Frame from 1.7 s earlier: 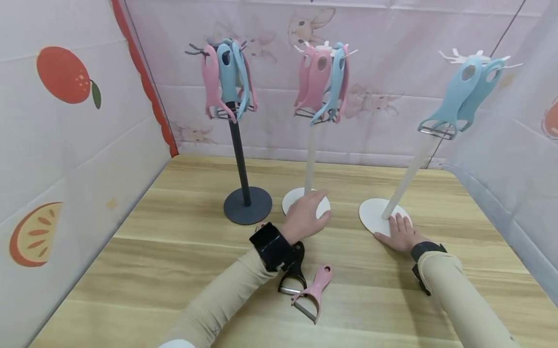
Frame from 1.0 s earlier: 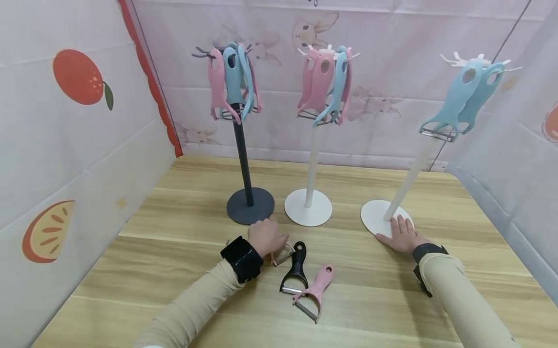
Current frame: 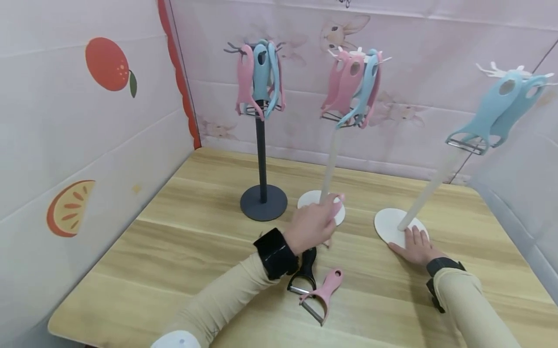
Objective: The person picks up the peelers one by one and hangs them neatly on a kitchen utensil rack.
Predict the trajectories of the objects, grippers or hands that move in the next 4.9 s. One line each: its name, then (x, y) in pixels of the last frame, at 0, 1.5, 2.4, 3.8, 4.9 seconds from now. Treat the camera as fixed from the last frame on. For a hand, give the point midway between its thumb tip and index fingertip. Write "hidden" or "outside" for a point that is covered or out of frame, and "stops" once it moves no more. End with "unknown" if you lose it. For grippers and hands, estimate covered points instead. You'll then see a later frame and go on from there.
pink peeler: (334, 213) (472, 93) (467, 102) stops
black peeler: (305, 271) (305, 271) (305, 271) (304, 274) (370, 191)
left hand: (331, 207) (466, 92) (403, 167) (309, 251) (367, 191)

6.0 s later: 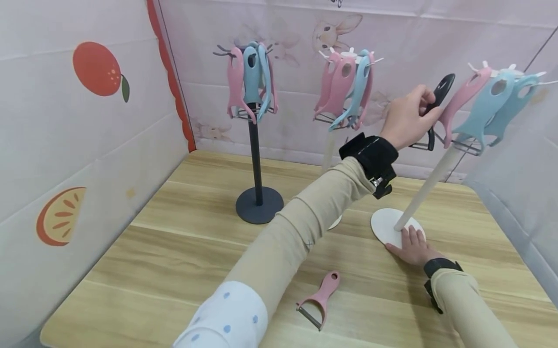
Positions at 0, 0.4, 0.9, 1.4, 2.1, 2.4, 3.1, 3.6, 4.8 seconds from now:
black peeler: (434, 104) (446, 90) (451, 88) (453, 96) stops
pink peeler: (322, 297) (322, 297) (322, 297) (322, 297) (322, 297) (322, 297) (322, 300) (322, 293) (396, 133)
left hand: (432, 107) (446, 91) (455, 83) (439, 104) (377, 188) (363, 223) (334, 279) (330, 279) (398, 128)

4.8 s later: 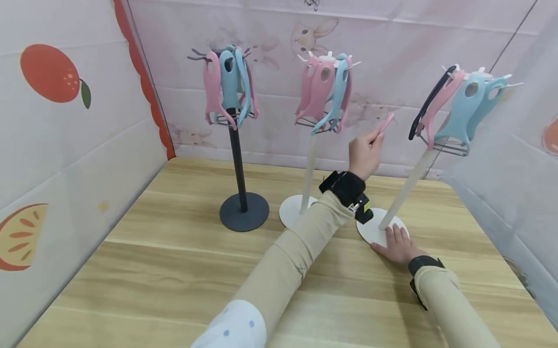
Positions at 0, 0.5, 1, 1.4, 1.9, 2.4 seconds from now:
pink peeler: (377, 134) (400, 107) (426, 85) (431, 84) (436, 80) hidden
left hand: (378, 130) (399, 107) (421, 85) (427, 84) (431, 83) unknown

